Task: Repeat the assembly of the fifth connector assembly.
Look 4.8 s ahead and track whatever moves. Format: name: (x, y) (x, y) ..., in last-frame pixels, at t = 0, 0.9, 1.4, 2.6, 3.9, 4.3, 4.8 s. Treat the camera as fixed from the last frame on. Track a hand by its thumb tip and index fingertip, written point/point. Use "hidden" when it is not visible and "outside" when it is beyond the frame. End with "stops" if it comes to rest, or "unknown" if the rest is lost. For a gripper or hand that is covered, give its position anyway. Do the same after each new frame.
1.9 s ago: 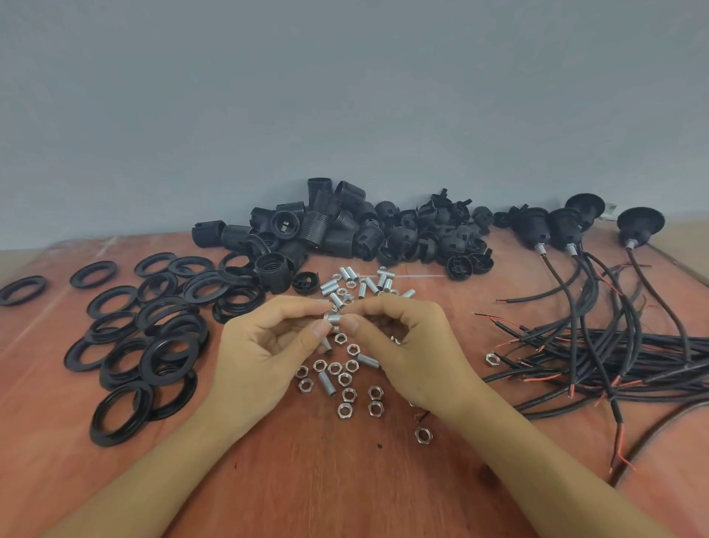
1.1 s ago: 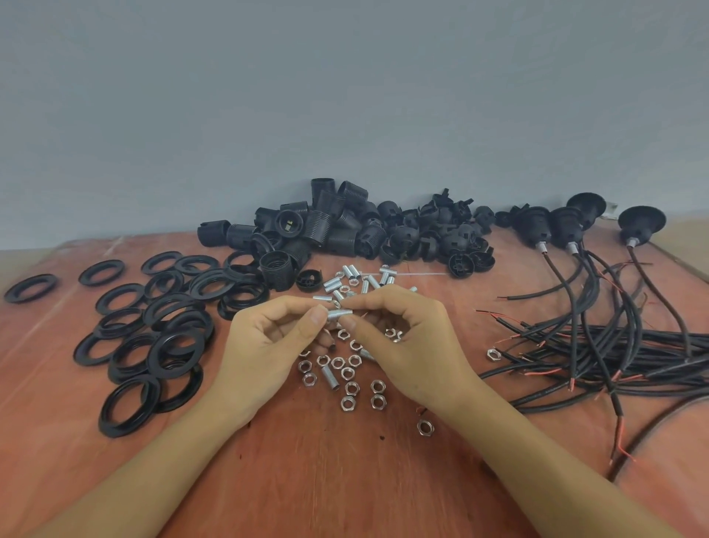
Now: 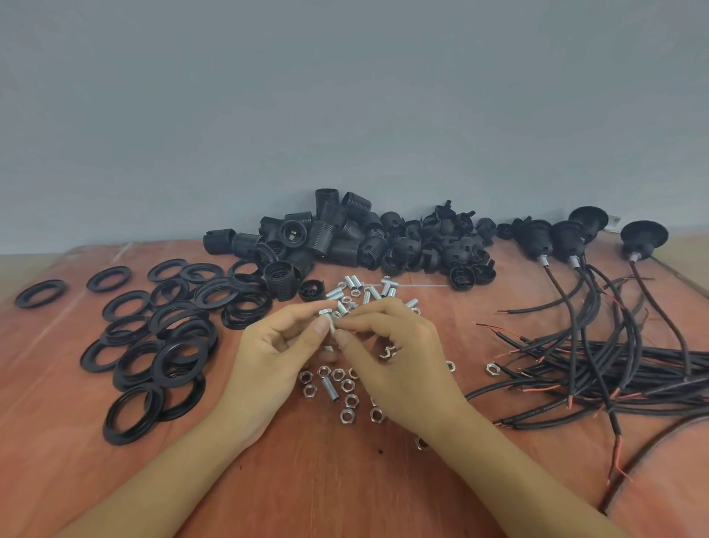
silver threaded tube: (327, 318) (330, 326) (336, 328) stops
left hand: (325, 322)/(338, 303) (322, 331)/(335, 313) (328, 335)/(337, 322) (335, 344)/(341, 325) (329, 336)/(334, 321) (337, 334)/(337, 321) (333, 337)/(340, 322)
right hand: (339, 331)/(331, 323) (335, 328)/(335, 324) (341, 334)/(349, 315) (349, 335)/(344, 321) (372, 292)/(357, 350) (374, 284)/(373, 286) (399, 252)/(416, 251)

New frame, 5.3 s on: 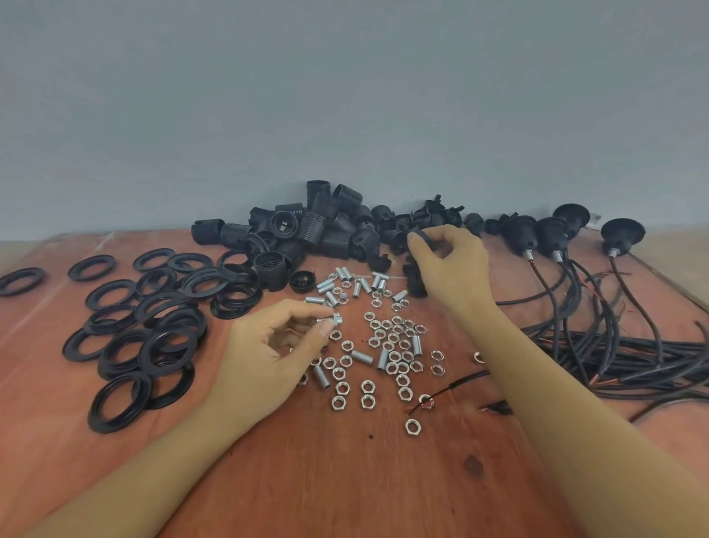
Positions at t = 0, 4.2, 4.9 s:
silver threaded tube: (331, 321) (337, 327) (322, 308)
silver hex nut: (338, 319) (341, 327) (325, 308)
black domed socket cap: (424, 241) (356, 327) (339, 309)
left hand: (326, 326)/(331, 311) (328, 331)/(346, 320) (322, 306)/(328, 298)
right hand: (415, 232)/(414, 240) (381, 322)/(374, 287) (379, 335)/(375, 308)

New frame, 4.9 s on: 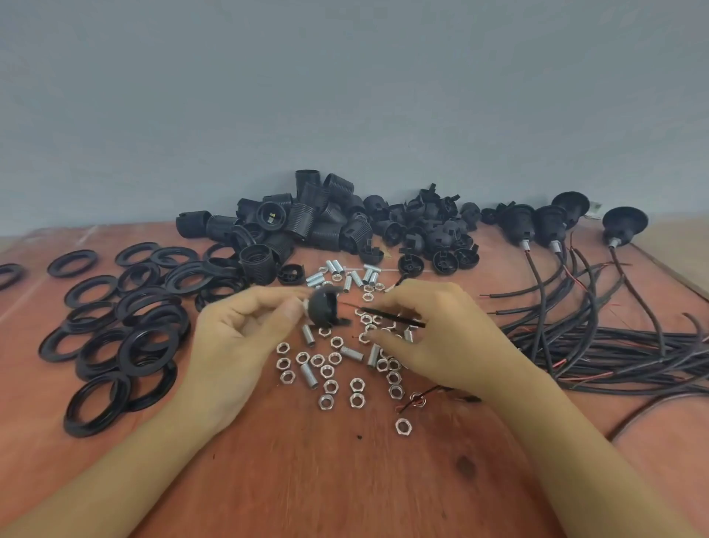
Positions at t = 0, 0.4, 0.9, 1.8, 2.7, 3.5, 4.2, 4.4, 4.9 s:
silver threaded tube: (305, 305) (294, 298) (280, 288) hidden hidden hidden (317, 330) (322, 339) (326, 357)
silver hex nut: (308, 305) hidden hidden hidden hidden hidden (320, 327) (325, 336) (330, 354)
black domed socket cap: (323, 306) (255, 256) (301, 286) (237, 245) (279, 270) (329, 307) (335, 314) (340, 322) (345, 346)
black two-wire cable: (427, 326) (436, 317) (353, 305) (315, 308) (417, 209) (416, 255) (381, 276) (361, 298) (367, 325)
left hand: (305, 303)/(312, 294) (236, 269)/(251, 261) (275, 284)/(290, 280) (219, 256)/(234, 247) (256, 272)/(276, 274) (306, 322)/(320, 311) (313, 341)/(318, 338) (323, 358)/(319, 344) (332, 360)/(349, 324)
right hand: (368, 331)/(364, 303) (385, 297)/(384, 300) (365, 312)/(352, 288) (348, 326)/(365, 320) (408, 245)/(390, 254) (379, 271)/(365, 278) (368, 273)/(371, 317) (359, 277)/(349, 298) (389, 256)/(380, 278)

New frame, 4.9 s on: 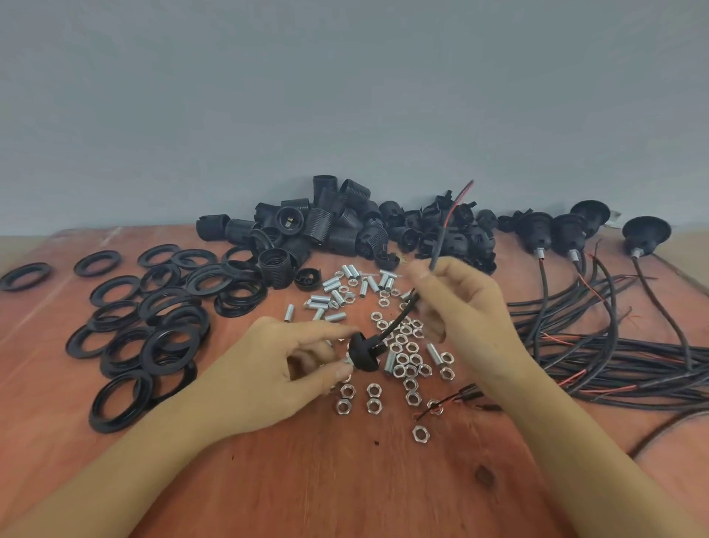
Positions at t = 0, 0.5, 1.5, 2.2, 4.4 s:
black domed socket cap: (364, 351) (357, 343) (328, 346) (301, 343) (284, 341)
black two-wire cable: (388, 331) (307, 374) (306, 367) (279, 407) (295, 324)
black cylindrical socket body: (276, 267) (276, 267) (276, 267) (276, 267) (368, 314)
left hand: (353, 364)/(368, 329) (345, 359)/(366, 312) (356, 340)/(346, 352) (322, 307)/(314, 333) (338, 315)/(337, 328)
right hand: (410, 262)/(401, 284) (410, 269)/(397, 297) (361, 305)/(359, 321) (335, 265)/(330, 260) (365, 291)/(360, 288)

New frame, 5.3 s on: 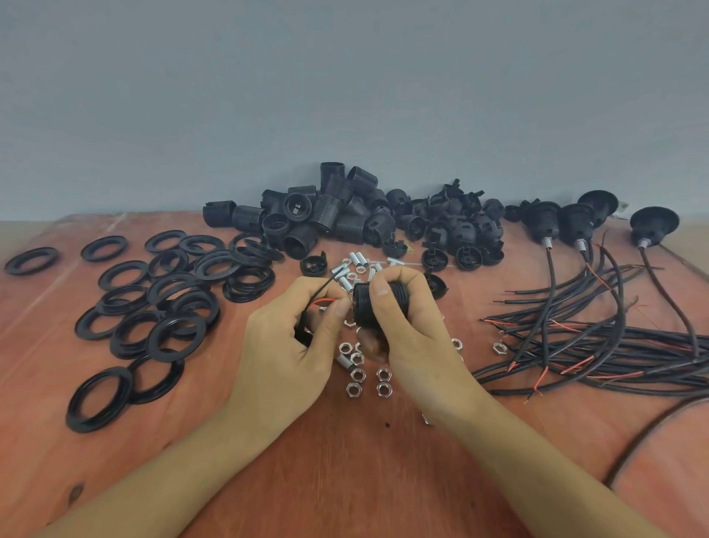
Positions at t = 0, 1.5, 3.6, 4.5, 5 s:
black domed socket cap: (304, 332) (298, 324) (319, 340) (319, 343) (322, 347)
black two-wire cable: (308, 310) (311, 310) (336, 339) (128, 467) (134, 463)
black cylindrical socket body: (379, 303) (385, 302) (396, 324) stops
left hand: (347, 296)/(349, 302) (348, 300)/(354, 298) (371, 323)/(375, 326) (365, 322)/(370, 324) (363, 321)/(371, 321)
right hand: (369, 277)/(367, 285) (371, 281)/(364, 275) (392, 296)/(389, 280) (393, 298)/(380, 284) (387, 297)/(375, 287)

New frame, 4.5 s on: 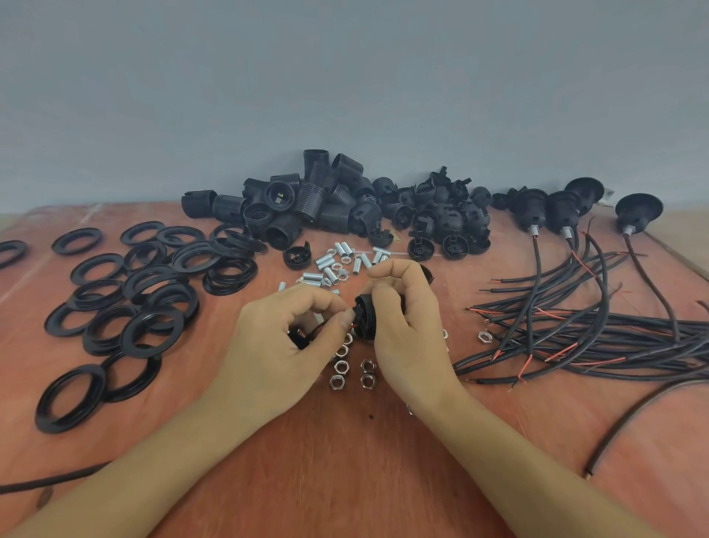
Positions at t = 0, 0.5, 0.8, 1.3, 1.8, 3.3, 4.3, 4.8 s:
black domed socket cap: (299, 336) (302, 340) (303, 342) (303, 343) (304, 345) (342, 318) (334, 320) (340, 318)
black two-wire cable: (94, 470) (100, 466) (84, 481) hidden hidden (98, 467) (241, 424) (245, 429)
black cylindrical socket body: (373, 316) (373, 317) (373, 314) (372, 316) (371, 316) (389, 298) (361, 302) (366, 311)
left hand: (347, 313)/(352, 316) (345, 313)/(353, 313) (346, 309)/(349, 309) (341, 310)/(345, 312) (337, 310)/(341, 312) (374, 328)/(363, 256) (332, 283)/(353, 317) (358, 320)/(361, 348)
right hand: (377, 288)/(363, 274) (371, 287)/(357, 277) (373, 285)/(361, 270) (369, 280)/(358, 271) (371, 280)/(358, 277) (396, 244)/(365, 271) (358, 260)/(351, 292) (369, 260)/(377, 303)

